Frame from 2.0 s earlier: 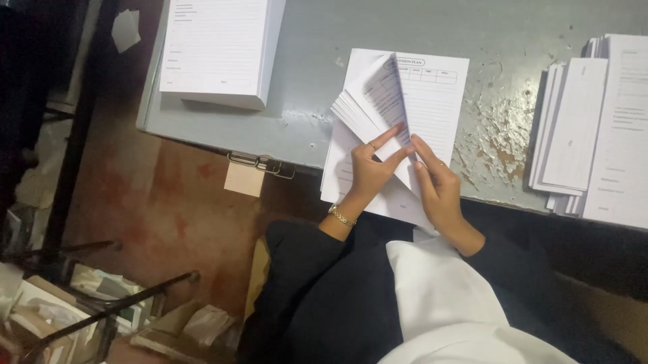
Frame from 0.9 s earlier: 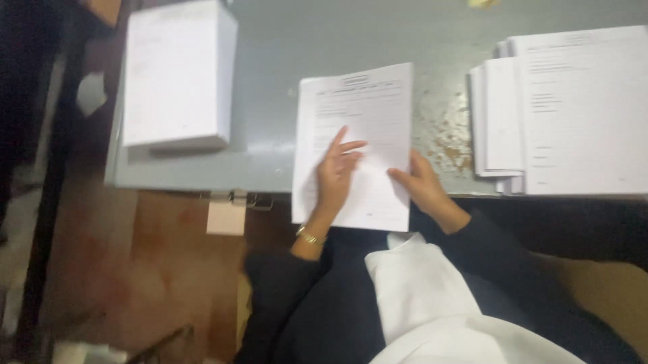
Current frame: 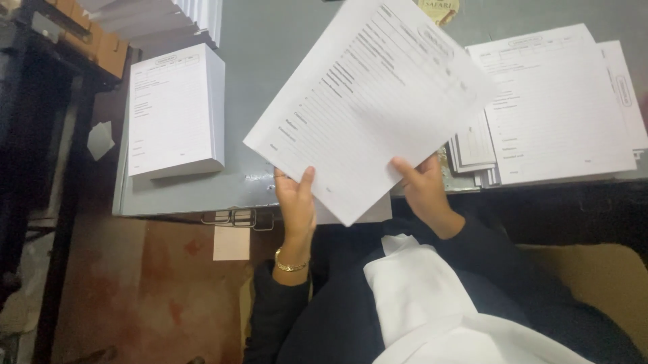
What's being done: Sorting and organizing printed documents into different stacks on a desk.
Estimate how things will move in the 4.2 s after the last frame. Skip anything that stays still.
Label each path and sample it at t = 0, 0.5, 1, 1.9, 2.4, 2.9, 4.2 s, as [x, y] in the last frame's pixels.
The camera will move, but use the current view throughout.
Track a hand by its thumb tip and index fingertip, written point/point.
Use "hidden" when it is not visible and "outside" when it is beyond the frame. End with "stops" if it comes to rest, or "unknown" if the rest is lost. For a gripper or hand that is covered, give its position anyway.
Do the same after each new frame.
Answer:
first sheaf of printed forms: [367, 109] [350, 121] [351, 136] [464, 123] [540, 103] [540, 112] [540, 112]
second sheaf of printed forms: [364, 210] [364, 210] [364, 210] [364, 210] [364, 210] [364, 210] [326, 156]
left hand: [311, 168]/[284, 150] [284, 161]/[261, 145] [303, 162]/[277, 143] [346, 182]/[350, 166] [327, 167]/[330, 158] [329, 167]/[332, 159] [325, 166]/[328, 156]
right hand: [397, 159]/[410, 136] [413, 137]/[427, 105] [401, 143]/[406, 142] [559, 110]/[571, 119] [628, 115]/[628, 116] [641, 143]/[637, 119] [365, 167]/[375, 146]

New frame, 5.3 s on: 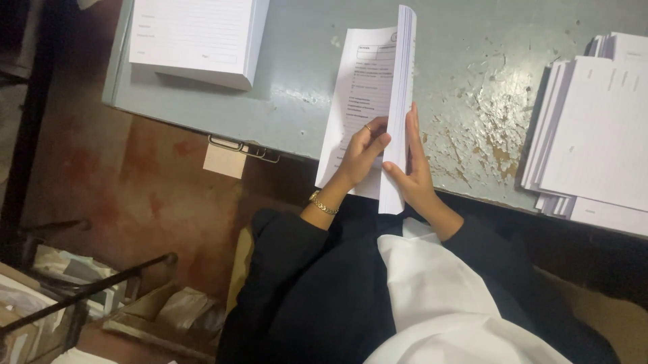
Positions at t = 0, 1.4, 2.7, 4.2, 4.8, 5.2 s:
left hand: [389, 128]/[401, 119] [386, 124]/[402, 118] [393, 130]/[401, 118] [397, 134]/[399, 117] [383, 126]/[386, 96] [394, 132]/[400, 114]

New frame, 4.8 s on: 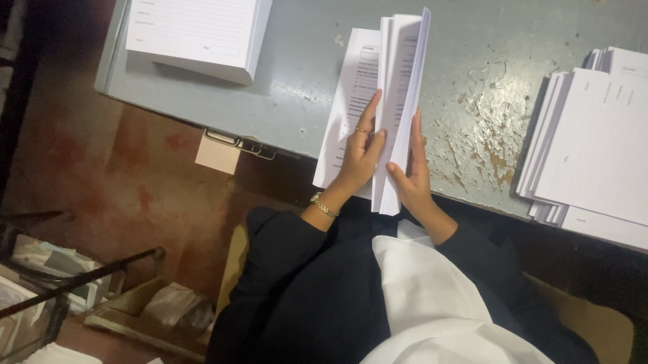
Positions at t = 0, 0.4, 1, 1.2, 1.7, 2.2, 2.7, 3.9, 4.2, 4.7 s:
left hand: [383, 128]/[387, 98] [394, 134]/[400, 117] [382, 132]/[387, 106] [393, 134]/[399, 116] [394, 136]/[398, 112] [389, 131]/[388, 93] [396, 134]/[400, 113] [389, 130]/[390, 101] [395, 136]/[398, 111] [392, 132]/[394, 100]

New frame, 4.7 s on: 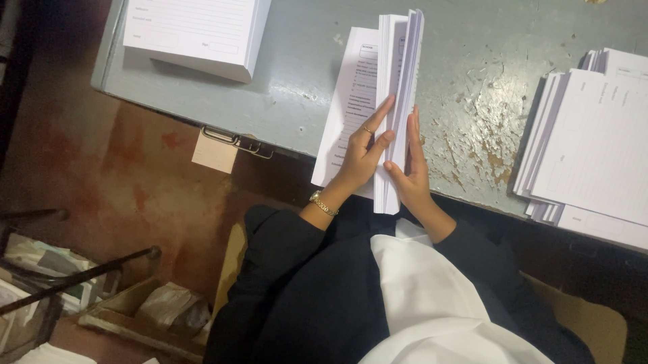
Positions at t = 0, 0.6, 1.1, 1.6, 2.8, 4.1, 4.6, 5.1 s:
second sheaf of printed forms: [373, 111] [373, 111] [372, 110] [371, 111] [379, 127] [503, 92] [470, 115] [437, 133]
thin stack of printed forms: hidden hidden hidden hidden [430, 129] [394, 133] stops
left hand: [392, 132]/[394, 99] [394, 133]/[398, 103] [388, 131]/[400, 107] [393, 133]/[399, 105] [389, 132]/[389, 101] [389, 135]/[373, 113] [344, 119]/[340, 104] [359, 124]/[331, 100]
right hand: [384, 160]/[415, 114] [382, 161]/[412, 114] [381, 161]/[410, 114] [381, 160]/[410, 113] [425, 155]/[455, 120] [464, 165]/[493, 137] [509, 157]/[538, 133] [475, 147]/[482, 141]

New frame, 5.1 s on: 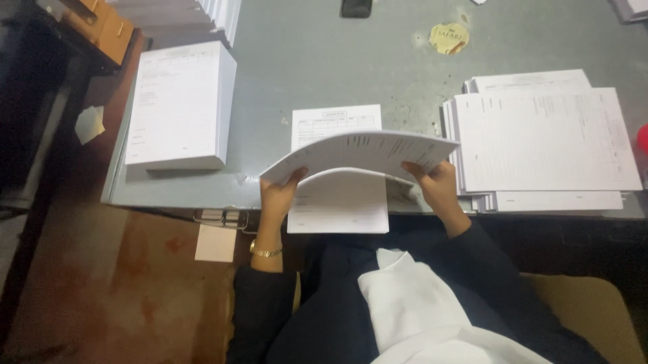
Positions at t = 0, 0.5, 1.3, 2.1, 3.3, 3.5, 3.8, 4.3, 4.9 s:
second sheaf of printed forms: [359, 154] [363, 142] [363, 155] [543, 145] [534, 146] stops
left hand: [313, 169]/[289, 159] [309, 167]/[299, 164] [363, 190]/[352, 185] [341, 173]/[341, 161] [355, 195]/[355, 179] [317, 175]/[315, 165] [238, 166]/[234, 165] [226, 148]/[212, 146] [217, 140]/[211, 145]
right hand: [406, 162]/[410, 157] [406, 166]/[411, 165] [408, 170]/[417, 155] [605, 143]/[615, 125] unknown

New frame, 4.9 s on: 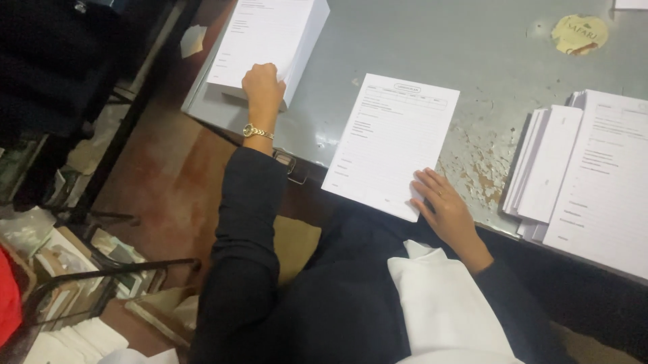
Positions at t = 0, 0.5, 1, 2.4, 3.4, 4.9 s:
third sheaf of printed forms: [263, 38] [257, 32] [267, 55] hidden [382, 142] [385, 139]
left hand: [279, 82]/[273, 84] [268, 75]/[265, 73] [291, 110]/[285, 90] unknown
right hand: [411, 204]/[411, 184] [411, 206]/[412, 187] [410, 205]/[411, 187] [434, 199]/[431, 181] [418, 201]/[405, 195] [412, 202]/[407, 191]

